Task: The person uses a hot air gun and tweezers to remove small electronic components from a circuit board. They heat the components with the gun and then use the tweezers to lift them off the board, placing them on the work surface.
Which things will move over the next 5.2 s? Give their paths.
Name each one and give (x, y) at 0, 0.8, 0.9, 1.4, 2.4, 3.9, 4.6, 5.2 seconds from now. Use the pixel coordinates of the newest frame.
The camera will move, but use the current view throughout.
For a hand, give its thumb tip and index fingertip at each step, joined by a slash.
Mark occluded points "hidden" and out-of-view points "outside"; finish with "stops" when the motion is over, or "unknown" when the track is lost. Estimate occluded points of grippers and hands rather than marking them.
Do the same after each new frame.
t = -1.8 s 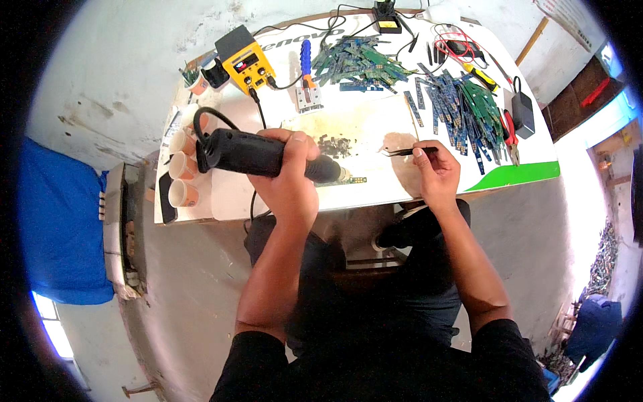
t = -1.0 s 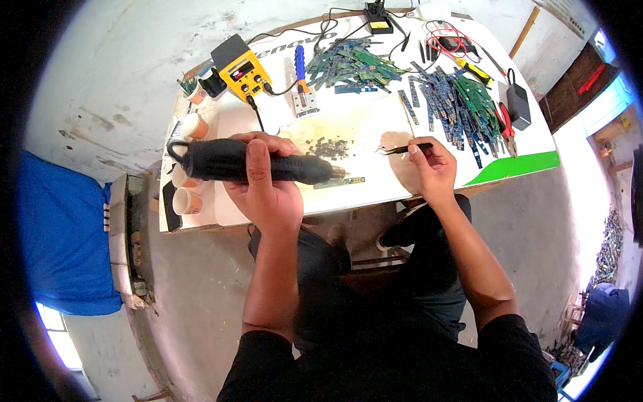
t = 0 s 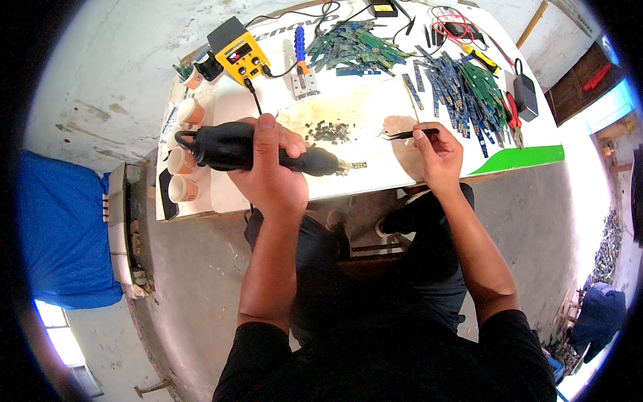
black hot air gun: (261, 153) (262, 152) (264, 151) (265, 153) (279, 155) (268, 152) (261, 153) (260, 151)
black tweezers: (407, 135) (409, 135) (409, 135) (408, 135) (408, 134) (404, 139) (375, 158) (374, 158)
left hand: (265, 118)/(263, 125) (277, 121)/(273, 124) (277, 120)/(273, 122) (274, 120)/(271, 128) (297, 122)/(284, 127) (282, 120)/(277, 131) (272, 119)/(267, 129) (273, 119)/(266, 130)
right hand: (415, 134)/(414, 130) (416, 133)/(416, 131) (416, 133)/(415, 131) (416, 134)/(414, 130) (416, 134)/(415, 131) (409, 142)/(409, 138) (379, 162)/(380, 156) (380, 160)/(379, 155)

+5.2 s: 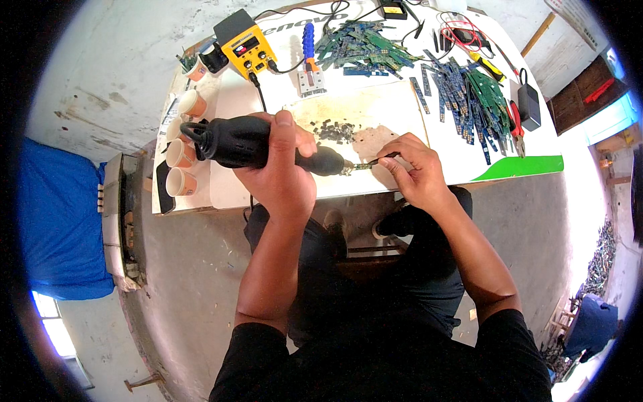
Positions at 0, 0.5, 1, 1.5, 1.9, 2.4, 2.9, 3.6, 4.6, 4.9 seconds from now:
black hot air gun: (267, 148) (266, 148) (265, 148) (262, 149) (268, 147) (280, 148) (281, 149) (281, 149) (272, 149) (273, 149)
black tweezers: (379, 160) (379, 161) (375, 172) (375, 172) (390, 150) (412, 198) (399, 193) (372, 192) (405, 150) (403, 152)
right hand: (385, 162)/(384, 157) (385, 164)/(386, 158) (382, 174)/(384, 169) (380, 175)/(382, 170) (394, 155)/(398, 149) (417, 202)/(419, 196) (403, 198)/(404, 191) (382, 202)/(372, 204) (410, 154)/(412, 148) (407, 156)/(409, 150)

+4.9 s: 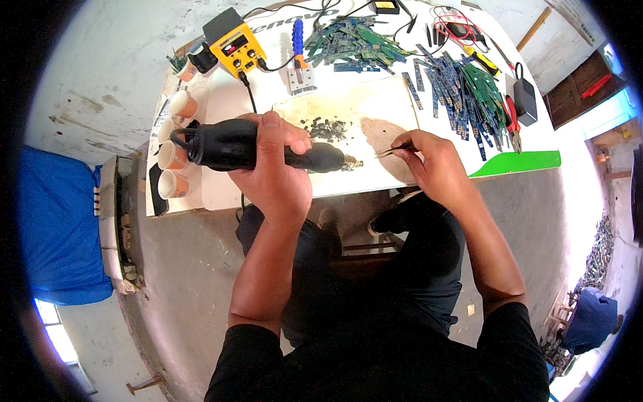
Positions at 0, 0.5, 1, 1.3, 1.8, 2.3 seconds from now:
black tweezers: (395, 149) (384, 156) stops
right hand: (399, 153)/(401, 147) (388, 159)/(392, 154) stops

